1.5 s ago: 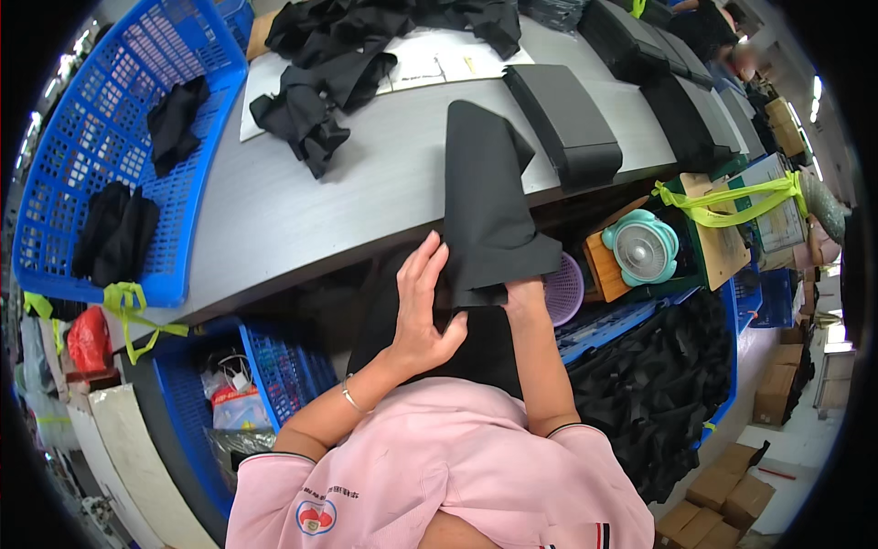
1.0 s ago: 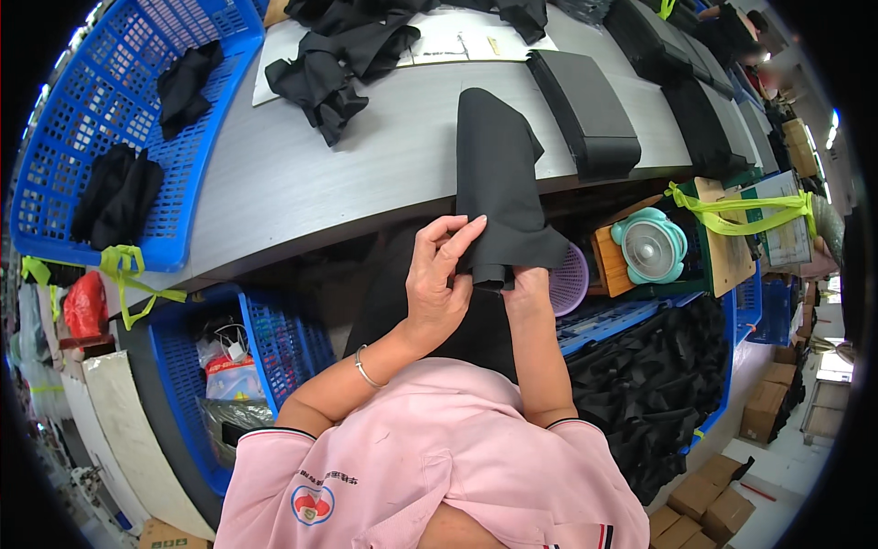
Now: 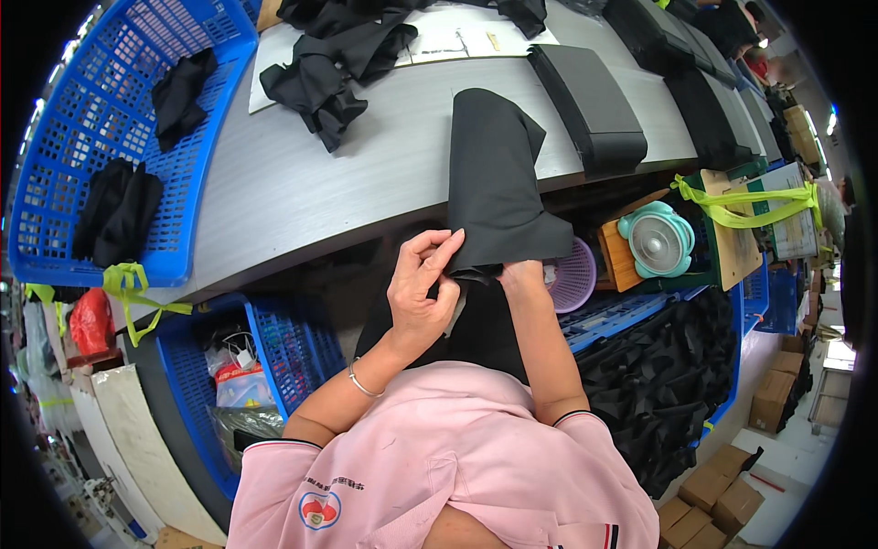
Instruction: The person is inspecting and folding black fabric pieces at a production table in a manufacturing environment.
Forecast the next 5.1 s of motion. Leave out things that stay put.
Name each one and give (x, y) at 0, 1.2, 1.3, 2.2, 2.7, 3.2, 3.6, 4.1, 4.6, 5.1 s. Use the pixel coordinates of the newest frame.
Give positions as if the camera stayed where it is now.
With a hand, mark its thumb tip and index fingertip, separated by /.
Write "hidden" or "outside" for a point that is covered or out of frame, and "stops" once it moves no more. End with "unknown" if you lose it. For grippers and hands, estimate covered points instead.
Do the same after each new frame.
black fabric sleeve with strap: (497, 185) (496, 163) (480, 162) (437, 161) (440, 211) (449, 265) (442, 280) (443, 276) (425, 268) (437, 274)
left hand: (440, 278)/(461, 235) (426, 236)/(437, 240) (434, 241)/(443, 246) (423, 251)/(427, 259) (385, 249)/(396, 229) (408, 255)/(423, 246) (427, 275)/(430, 260) (428, 279)/(428, 257) (412, 276)/(406, 256) (420, 288)/(423, 268)
right hand: (513, 201)/(496, 187) (448, 223)/(453, 218) (441, 233)/(447, 222) (397, 220)/(409, 213) (426, 291)/(427, 275) (493, 254)/(491, 246) (473, 257)/(470, 244) (474, 250)/(473, 245) (511, 242)/(501, 234) (470, 245)/(459, 240)

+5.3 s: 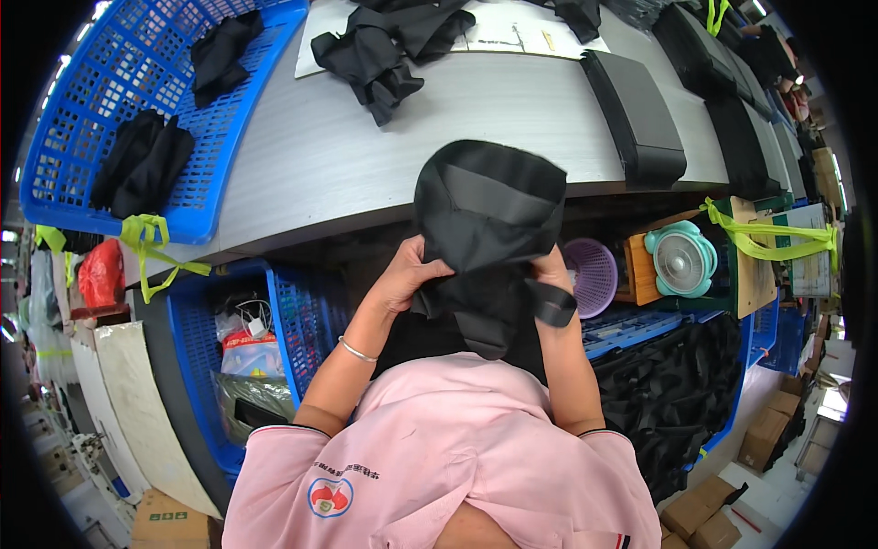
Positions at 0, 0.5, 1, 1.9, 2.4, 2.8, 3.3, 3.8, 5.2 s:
black fabric sleeve with strap: (484, 244) (445, 230) (467, 249) (659, 394) hidden hidden hidden hidden hidden
black fabric sleeve with strap: (368, 67) (368, 67) (368, 67) (368, 67) (368, 67) (368, 67) (454, 135) (490, 170) (555, 251)
left hand: (457, 268)/(461, 248) (434, 237)/(429, 225) (448, 256)/(445, 242) (431, 270)/(430, 250) (446, 266)/(451, 258) (393, 104)/(379, 75) (422, 183)/(416, 167) (462, 182)/(463, 163) (555, 309)/(548, 270)
right hand: (510, 243)/(507, 220) (501, 235)/(494, 234) (508, 274)/(504, 281) (675, 405)/(673, 411) (602, 255)/(615, 235) (498, 185)/(508, 159) (477, 176)/(484, 162) (522, 221)/(518, 213) (538, 210)/(542, 182)

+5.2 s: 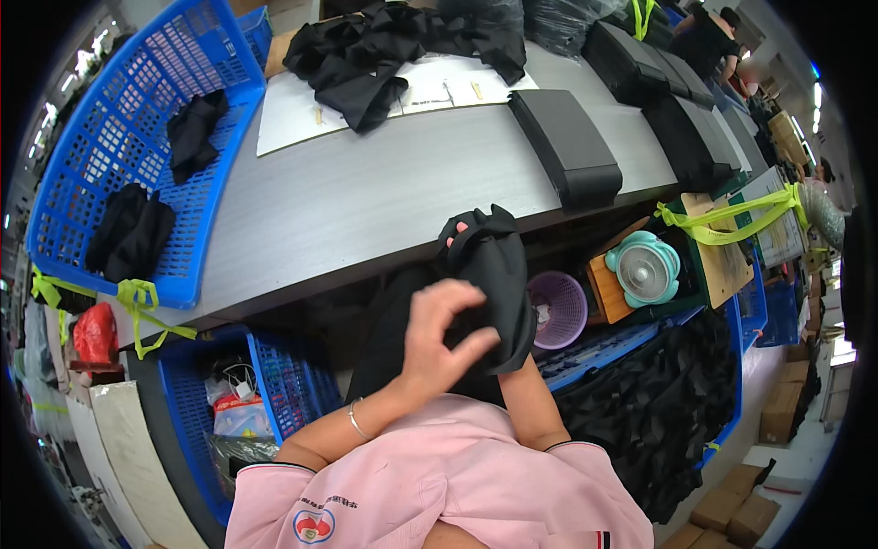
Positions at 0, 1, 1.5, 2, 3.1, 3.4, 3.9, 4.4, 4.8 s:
black fabric sleeve with strap: (491, 285) (504, 252) (402, 256) (435, 319) (341, 314) (407, 316) (386, 282) (379, 214) (388, 193)
left hand: (495, 337)/(482, 303) (462, 289)/(468, 296) (365, 187)/(376, 191) (434, 287)/(451, 290) (391, 323)/(402, 273) (420, 339)/(424, 308) (419, 308)/(416, 272) (363, 253)/(377, 243) (342, 237)/(335, 223)
right hand: (470, 252)/(472, 226) (478, 238)/(485, 223) (474, 315)/(453, 301) (450, 264)/(456, 257) (435, 314)/(437, 317) (466, 231)/(456, 234) (450, 272)/(457, 239) (480, 197)/(481, 190) (476, 215)/(466, 219)

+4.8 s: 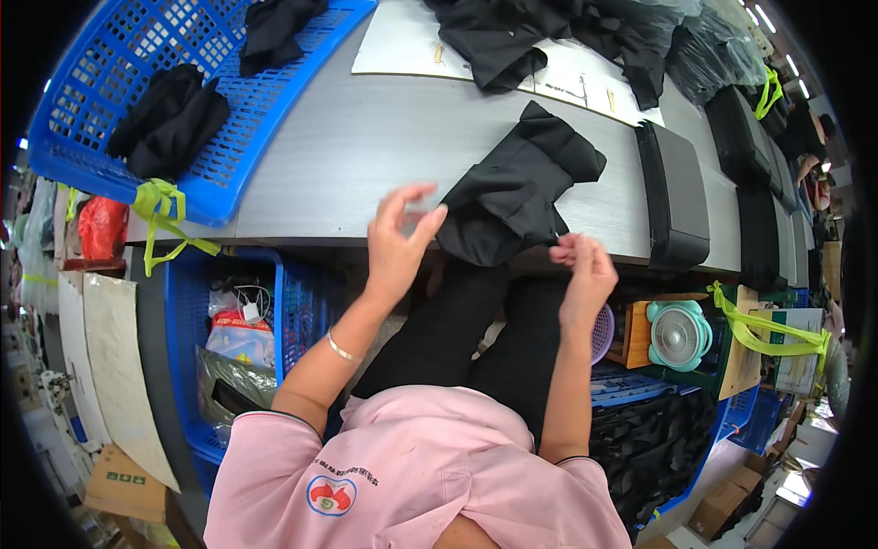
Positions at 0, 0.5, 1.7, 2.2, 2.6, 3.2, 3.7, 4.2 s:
black fabric sleeve with strap: (514, 185) (519, 189) (540, 155) (565, 167) (555, 178) stops
stiff black insert panel: (680, 185) (680, 185) (680, 185) (680, 185) (679, 187) (666, 221) (514, 305) (523, 308)
left hand: (439, 209)/(432, 188) (523, 219)/(534, 216) (474, 171)/(466, 168) (477, 192)/(473, 174) (486, 214)/(467, 181) (559, 316)/(560, 258) (534, 311)/(543, 291) (486, 219)/(504, 197)
right hand: (581, 239)/(567, 237) (547, 232)/(557, 210) (563, 205)/(571, 204) (571, 220)/(583, 215) (657, 207)/(680, 201) (618, 302)/(623, 299) (542, 354)/(557, 337) (530, 348)/(546, 321)

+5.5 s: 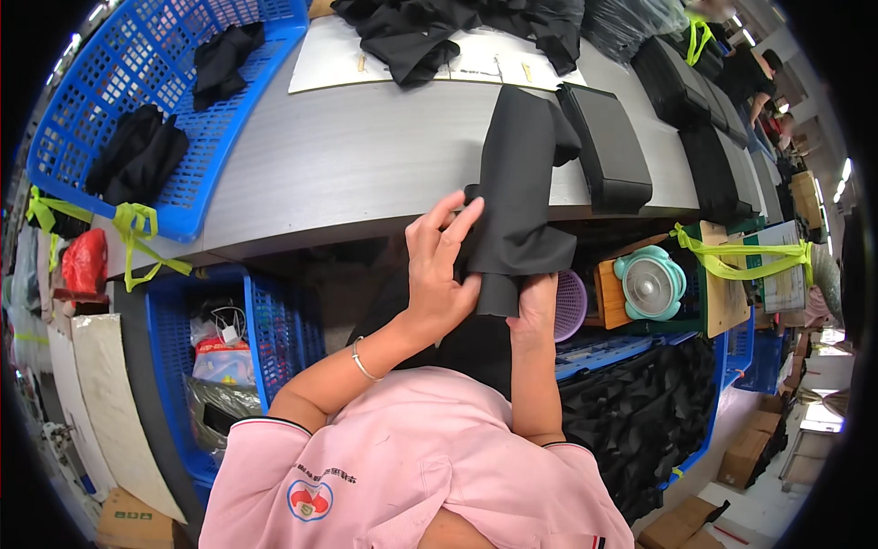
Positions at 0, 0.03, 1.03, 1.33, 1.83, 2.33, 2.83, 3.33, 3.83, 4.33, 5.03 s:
black fabric sleeve with strap: (519, 185) (519, 186) (523, 208) (518, 207) (507, 191) (507, 175) (473, 175) (459, 178) (421, 230) (440, 279) (436, 274)
left hand: (463, 264)/(479, 209) (461, 261)/(482, 209) (471, 283)/(506, 252) (466, 287)/(499, 253) (424, 247)/(437, 219) (442, 257)/(451, 250) (447, 267)/(449, 265) (415, 265)/(412, 264) (403, 238)/(408, 232) (421, 278)/(427, 267) (423, 262)/(425, 253)
right hand: (528, 236)/(519, 220) (530, 236)/(520, 221) (538, 252)/(525, 232) (536, 248)/(524, 229) (507, 236)/(515, 220) (448, 248)/(450, 245) (438, 231)/(440, 211) (430, 250)/(433, 234) (471, 288)/(466, 285) (467, 276)/(468, 266) (481, 263)/(472, 265)

